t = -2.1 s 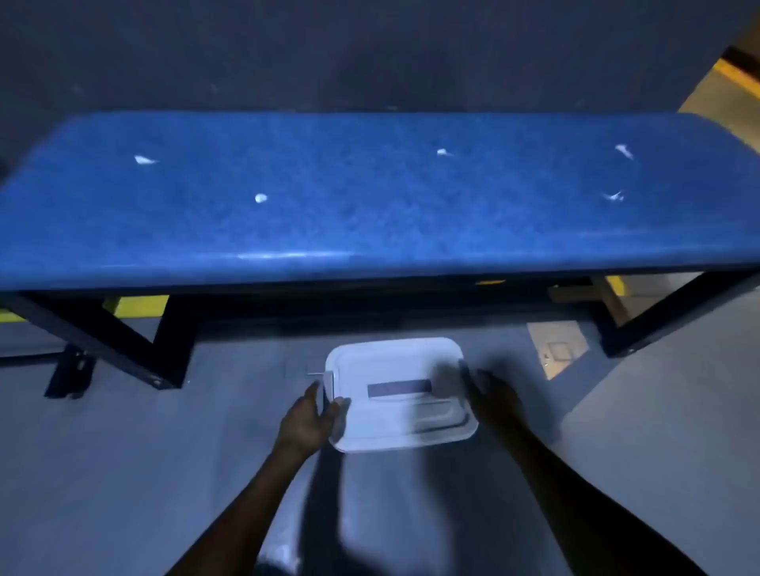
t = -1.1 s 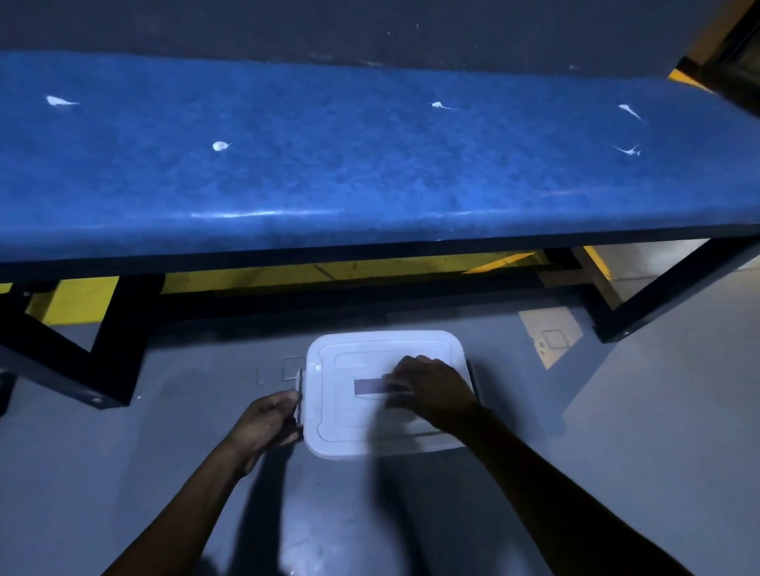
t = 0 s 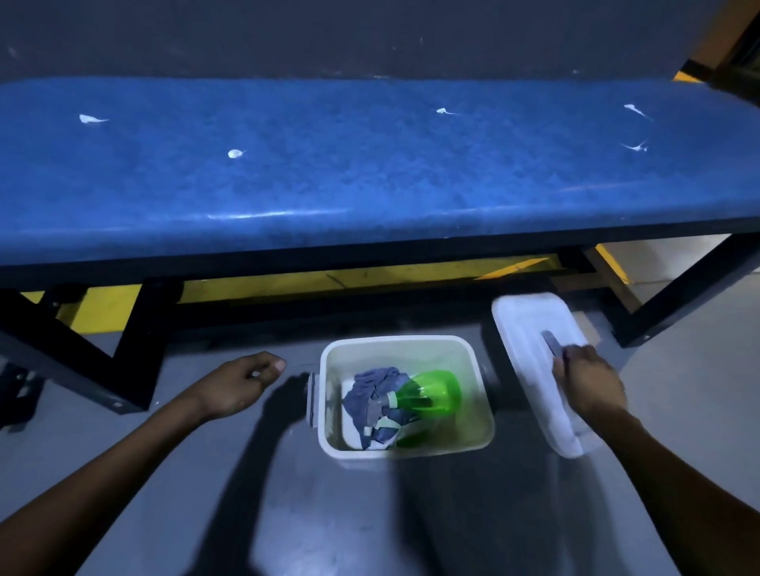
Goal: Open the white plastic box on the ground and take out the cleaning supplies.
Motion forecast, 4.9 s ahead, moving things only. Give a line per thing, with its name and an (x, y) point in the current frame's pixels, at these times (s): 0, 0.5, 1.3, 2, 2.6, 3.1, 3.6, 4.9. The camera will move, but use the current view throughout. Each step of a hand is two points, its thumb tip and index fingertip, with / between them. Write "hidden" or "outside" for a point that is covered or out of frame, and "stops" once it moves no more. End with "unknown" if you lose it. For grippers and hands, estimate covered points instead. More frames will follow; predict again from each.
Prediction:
white plastic box lid: (551, 371) (493, 444) stops
green spray bottle: (425, 395) (425, 395) (312, 365) (211, 422) (206, 432) stops
blue-purple rag: (374, 404) (374, 404) (374, 404) (369, 401) (371, 394) (258, 372) (273, 418) (255, 417)
white and green tube: (413, 439) (413, 439) (413, 439) (413, 439) (413, 439) (413, 439) (402, 441) (263, 505)
left hand: (283, 365)/(287, 366) (276, 359)/(281, 360) (276, 403)/(278, 330) (238, 443)/(205, 413) (90, 383)/(98, 369) (260, 387)/(263, 346) (252, 392)/(264, 366) (180, 428)/(196, 399)
right hand: (560, 362)/(571, 371) (494, 331)/(487, 332) (317, 352)/(318, 326) (379, 416)/(384, 399) (384, 390)/(396, 390) (304, 369)/(311, 341) (398, 444)/(405, 432) (278, 431)/(287, 396)

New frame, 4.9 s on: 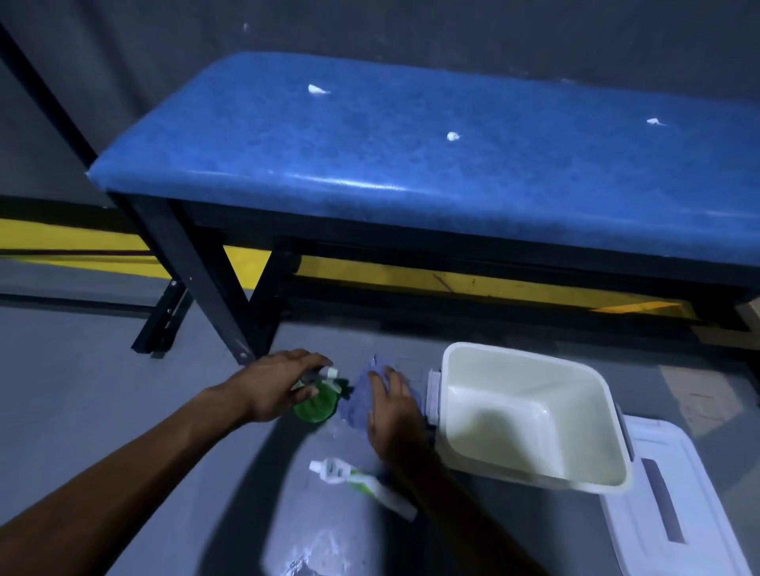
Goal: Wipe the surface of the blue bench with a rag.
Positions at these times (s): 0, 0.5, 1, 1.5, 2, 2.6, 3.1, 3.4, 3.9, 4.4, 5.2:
blue-purple rag: (370, 398) (378, 396) (463, 67) (370, 106) (416, 117) (318, 108) (307, 80) (309, 109) (286, 80) (342, 91) (275, 86)
left hand: (316, 390)/(329, 366) (368, 327)/(383, 309) (290, 110)/(266, 85) (258, 95)/(249, 69) (251, 90)/(245, 69) (248, 89)/(234, 67) (242, 89)/(232, 67) (238, 89)/(233, 68) (233, 100)/(235, 81) (235, 93)/(233, 76) (235, 94)/(231, 74)
right hand: (386, 417)/(395, 385) (405, 380)/(396, 382) (462, 31)/(475, 40) (341, 63)/(380, 69) (414, 111)/(413, 94) (318, 103)/(316, 88) (298, 68)/(306, 59) (312, 108)/(307, 96) (289, 79)/(293, 63) (330, 76)/(338, 71) (274, 77)/(267, 62)

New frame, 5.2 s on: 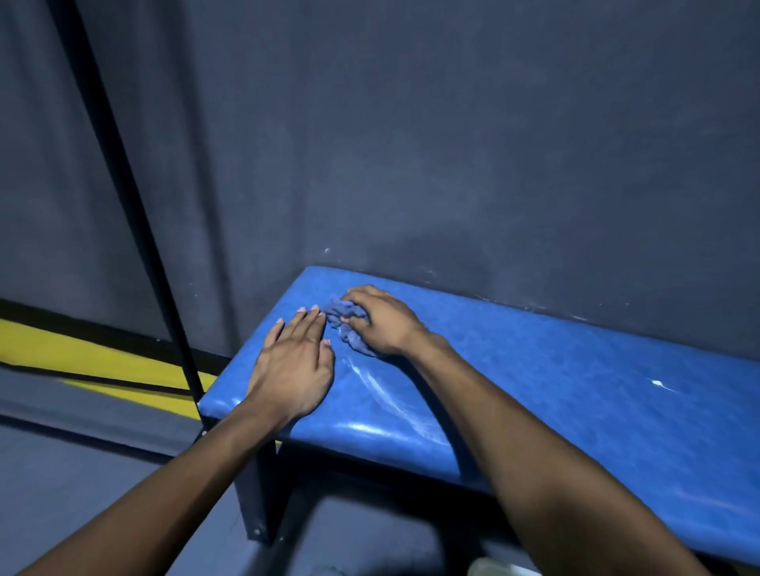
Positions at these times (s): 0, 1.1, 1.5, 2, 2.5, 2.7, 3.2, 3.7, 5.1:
blue-purple rag: (350, 323) (404, 356) (398, 373) (555, 418) (657, 435) (626, 390) (715, 464) outside outside
left hand: (324, 341)/(318, 312) (321, 344)/(319, 315) (320, 344)/(320, 316) (332, 344)/(320, 320) (570, 405)/(539, 360) (574, 409)/(548, 358) (571, 406)/(546, 356) stops
right hand: (351, 316)/(345, 299) (392, 352)/(394, 340) (387, 358)/(387, 343) (563, 401)/(554, 381) (668, 425)/(649, 407) (639, 386)/(622, 368) (713, 461)/(695, 444) outside outside

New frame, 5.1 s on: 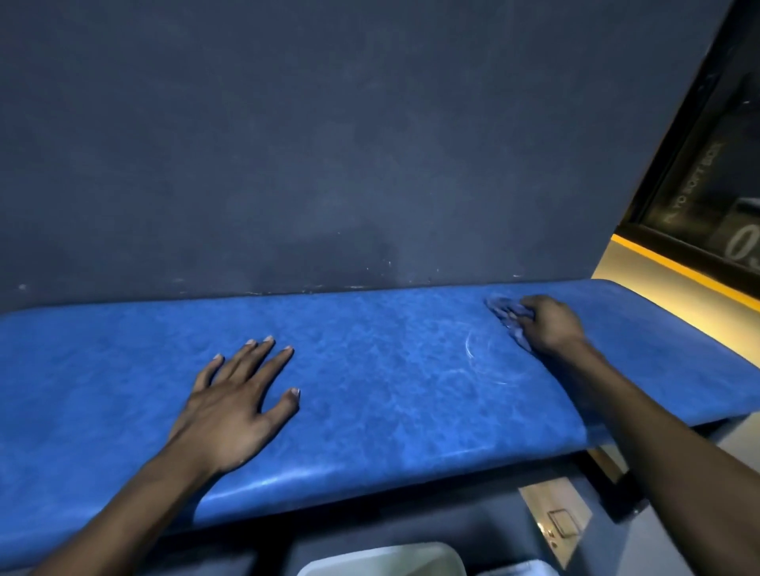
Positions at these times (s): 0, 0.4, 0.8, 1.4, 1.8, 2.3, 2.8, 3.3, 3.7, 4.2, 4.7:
blue-purple rag: (512, 318) (497, 406) (503, 305) (500, 315) (563, 352) (418, 354) (468, 321) (598, 345) (514, 355) (531, 395) (535, 390)
right hand: (507, 327)/(513, 327) (524, 404)/(506, 388) (487, 321)/(490, 318) (502, 324)/(496, 317) (579, 350)/(568, 340) (436, 353)/(418, 348) (470, 338)/(463, 322) (617, 356)/(612, 339) (528, 357)/(511, 345) (546, 389)/(521, 375) (541, 389)/(529, 375)

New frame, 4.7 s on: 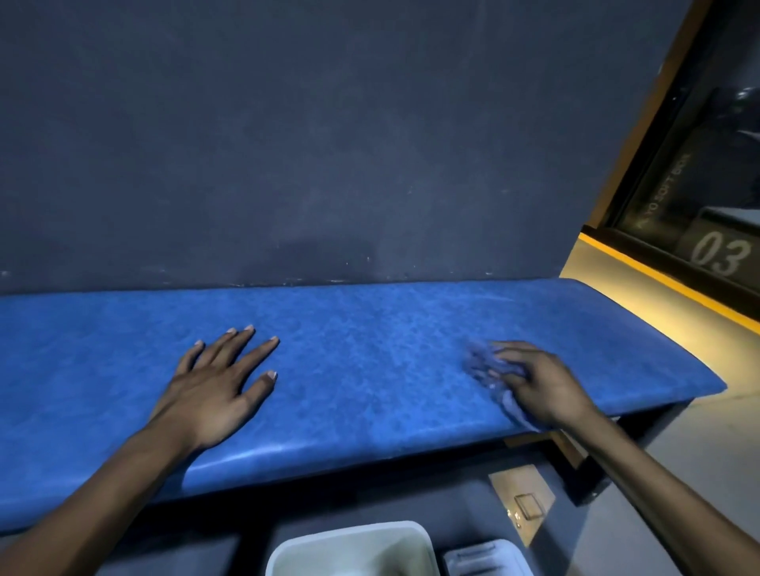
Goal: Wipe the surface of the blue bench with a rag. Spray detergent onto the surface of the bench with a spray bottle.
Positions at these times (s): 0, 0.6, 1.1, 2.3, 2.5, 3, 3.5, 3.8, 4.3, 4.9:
blue-purple rag: (496, 376) (487, 371) (104, 452) (137, 417) (183, 332) (195, 384) outside outside outside outside
left hand: (268, 374)/(273, 336) (266, 377)/(266, 343) outside outside outside outside outside outside outside outside
right hand: (502, 375)/(492, 363) (503, 375)/(490, 357) (128, 441)/(91, 432) (166, 397)/(152, 388) (192, 336)/(192, 330) (212, 372)/(196, 366) outside/(87, 562) outside outside outside

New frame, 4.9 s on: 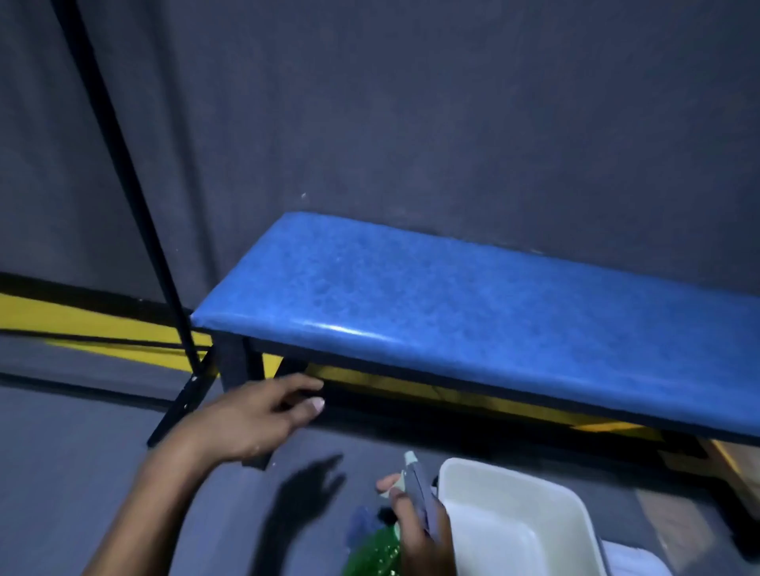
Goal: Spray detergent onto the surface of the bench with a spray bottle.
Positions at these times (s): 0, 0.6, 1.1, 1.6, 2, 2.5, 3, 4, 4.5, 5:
green spray bottle: (386, 540) (501, 348) (527, 352) (536, 352) (634, 368) (657, 363) (528, 364) (679, 376) (491, 357) (702, 377)
left hand: (320, 389)/(327, 377) (336, 273)/(330, 254) stops
right hand: (395, 486)/(381, 478) (452, 246)/(458, 289) (470, 264)/(473, 278) (476, 253)/(479, 289) (564, 276)/(566, 298) (597, 278)/(605, 311) (448, 269)/(467, 312) (600, 272)/(607, 314) (434, 256)/(447, 285) (672, 278)/(672, 311)

